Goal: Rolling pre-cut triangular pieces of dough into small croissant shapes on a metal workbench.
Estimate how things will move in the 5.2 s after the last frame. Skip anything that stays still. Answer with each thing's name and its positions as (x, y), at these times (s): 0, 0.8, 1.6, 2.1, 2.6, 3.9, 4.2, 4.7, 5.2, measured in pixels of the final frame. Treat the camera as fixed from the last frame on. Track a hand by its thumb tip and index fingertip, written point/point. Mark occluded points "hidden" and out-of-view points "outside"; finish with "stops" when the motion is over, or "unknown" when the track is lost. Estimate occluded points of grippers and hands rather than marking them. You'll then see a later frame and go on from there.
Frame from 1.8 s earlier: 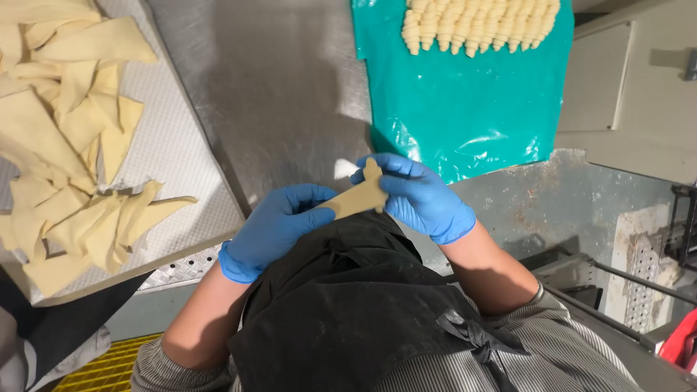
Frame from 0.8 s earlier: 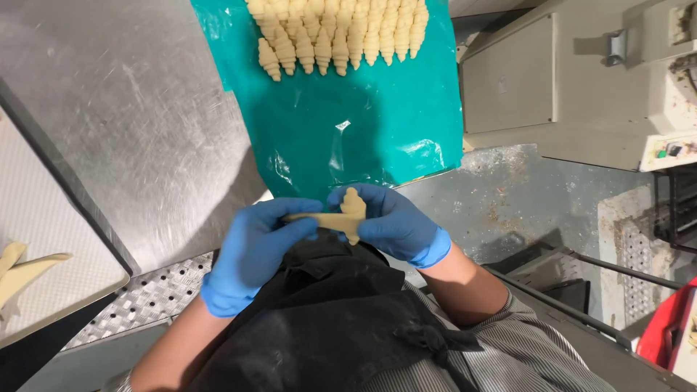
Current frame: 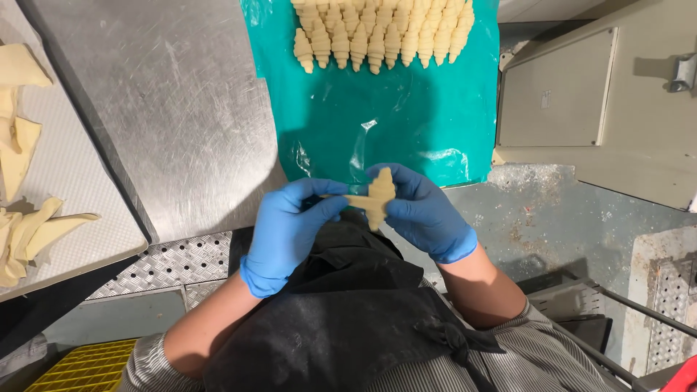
croissant dough piece: (379, 199) (475, 67) (444, 47) stops
croissant dough piece: hidden hidden hidden hidden outside (157, 157) (183, 145) (207, 176) (216, 167)
croissant dough piece: hidden hidden hidden hidden outside (146, 168) (65, 173) (67, 179) (67, 179)
left hand: (340, 204)/(343, 190) (318, 189)/(328, 174) (148, 185)/(123, 177) (1, 223)/outside outside (35, 176)/(65, 162) outside (200, 189)/(219, 176) (238, 227)/(235, 193)
right hand: (389, 207)/(374, 172) (481, 68)/(484, 51) (467, 42)/(491, 23) (373, 101)/(373, 87) (223, 154)/(216, 138) (183, 163)/(182, 152) (194, 160)/(191, 142) (212, 164)/(215, 163) (211, 166)/(212, 160)

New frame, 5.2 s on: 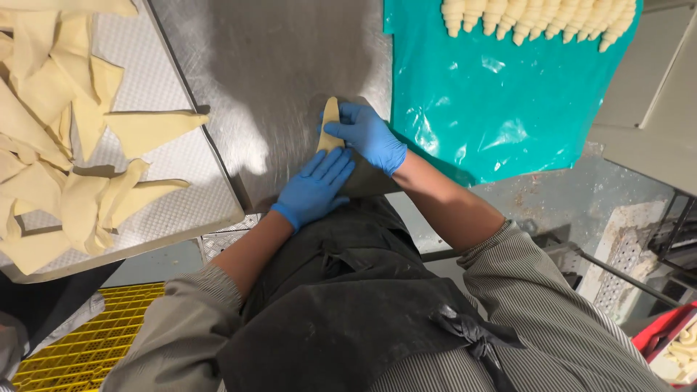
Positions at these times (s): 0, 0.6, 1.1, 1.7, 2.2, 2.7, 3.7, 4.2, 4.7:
croissant dough piece: (330, 128) (327, 96) (324, 89) (330, 111) (332, 102) (335, 101) (393, 165) (481, 181) (488, 169)
left hand: (347, 195)/(350, 160) (354, 200)/(352, 155) (344, 190)/(342, 150) (325, 172)/(329, 163) (328, 179)/(333, 149) (297, 172)/(281, 137) (353, 165)/(365, 148) (435, 171)/(440, 156) (440, 166)/(445, 151)
right hand: (328, 128)/(322, 120) (316, 47)/(314, 43) unknown

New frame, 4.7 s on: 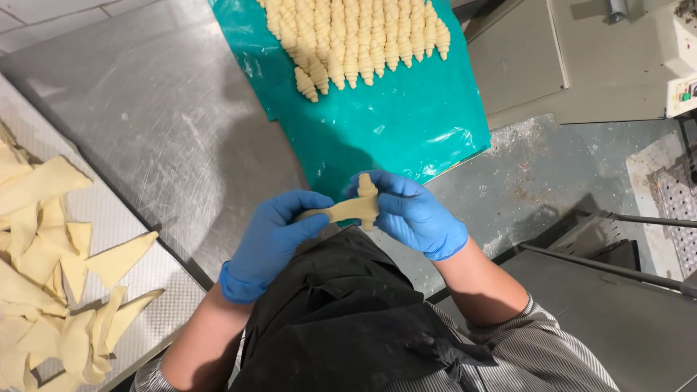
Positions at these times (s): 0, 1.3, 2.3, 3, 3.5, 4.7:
croissant dough piece: (363, 205) (350, 206) (325, 81) (330, 91) stops
left hand: (320, 220)/(324, 205) (317, 214)/(322, 202) (321, 107)/(299, 85) (125, 271)/(108, 249) (139, 268)/(125, 262) (255, 226)/(254, 212)
right hand: (377, 208)/(359, 178) (362, 207)/(343, 181) (332, 104)/(329, 85) (349, 159)/(346, 136) (320, 201)/(314, 177) (283, 208)/(276, 202)

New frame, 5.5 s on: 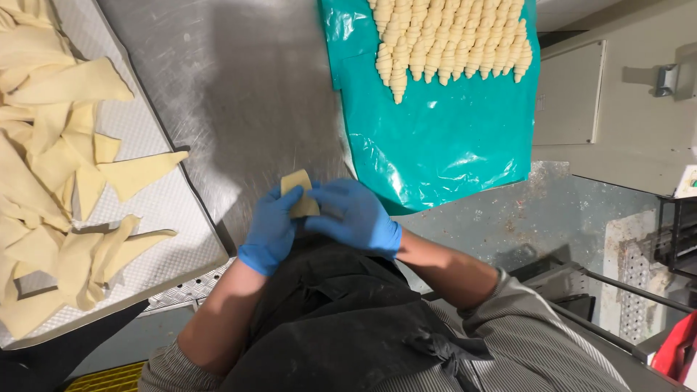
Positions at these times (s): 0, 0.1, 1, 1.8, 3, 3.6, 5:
croissant dough piece: (298, 194) (304, 195) (299, 152) (296, 142) (300, 150) (296, 149) (418, 241)
left hand: (287, 182)/(308, 182) (299, 191)/(309, 182) (335, 233)/(329, 192) (334, 233)/(328, 193) (310, 223)/(308, 195) (271, 222)/(249, 192) (371, 243)/(376, 229)
right hand: (315, 216)/(313, 193) (319, 184)/(317, 179) (290, 138)/(286, 136) (277, 50)/(280, 51) (321, 221)/(316, 194) (301, 220)/(296, 186) (425, 251)/(408, 214)

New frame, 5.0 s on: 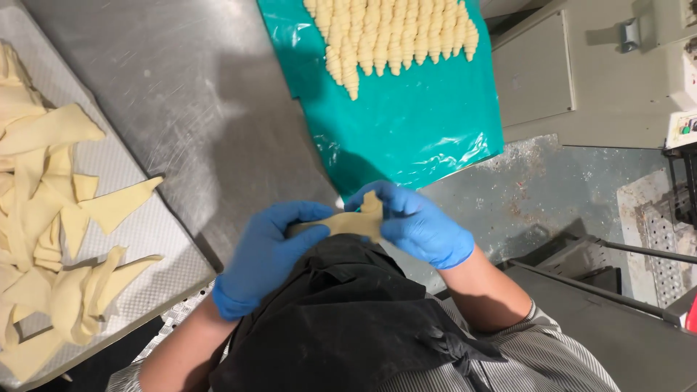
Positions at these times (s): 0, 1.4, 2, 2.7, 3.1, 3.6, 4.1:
croissant dough piece: (120, 204) (120, 204) (120, 204) (120, 204) (105, 205) (113, 201) (266, 211)
croissant dough piece: (362, 220) (459, 179) (418, 182) (359, 71) (316, 97) stops
left hand: (323, 231)/(329, 217) (397, 191)/(395, 180) (373, 190)/(357, 173) (256, 209)/(251, 196) (91, 218)/(73, 224) (131, 214)/(102, 204) (236, 234)/(224, 222)
right hand: (383, 233)/(361, 199) (436, 183)/(404, 160) (405, 188)/(382, 166) (358, 90)/(356, 73) (342, 136)/(341, 118) (279, 205)/(271, 198) (265, 197)/(263, 190)

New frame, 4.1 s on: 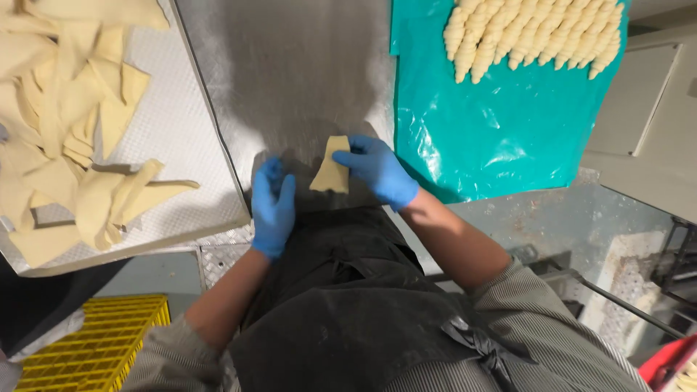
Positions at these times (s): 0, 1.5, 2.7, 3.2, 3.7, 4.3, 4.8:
croissant dough piece: (332, 167) (333, 124) (331, 127) (329, 122) (321, 97) (377, 194) (478, 218)
left hand: (292, 181)/(281, 164) (321, 181)/(318, 160) (339, 200)/(336, 170) (307, 185)/(290, 152) (294, 196)/(271, 163) (341, 195)/(350, 175) (419, 217)/(425, 198)
right hand: (337, 151)/(331, 142) (342, 184)/(342, 165) (346, 199)/(343, 170) (332, 196)/(326, 168) (326, 151)/(312, 124) (390, 183)/(373, 156) (482, 213)/(452, 179)

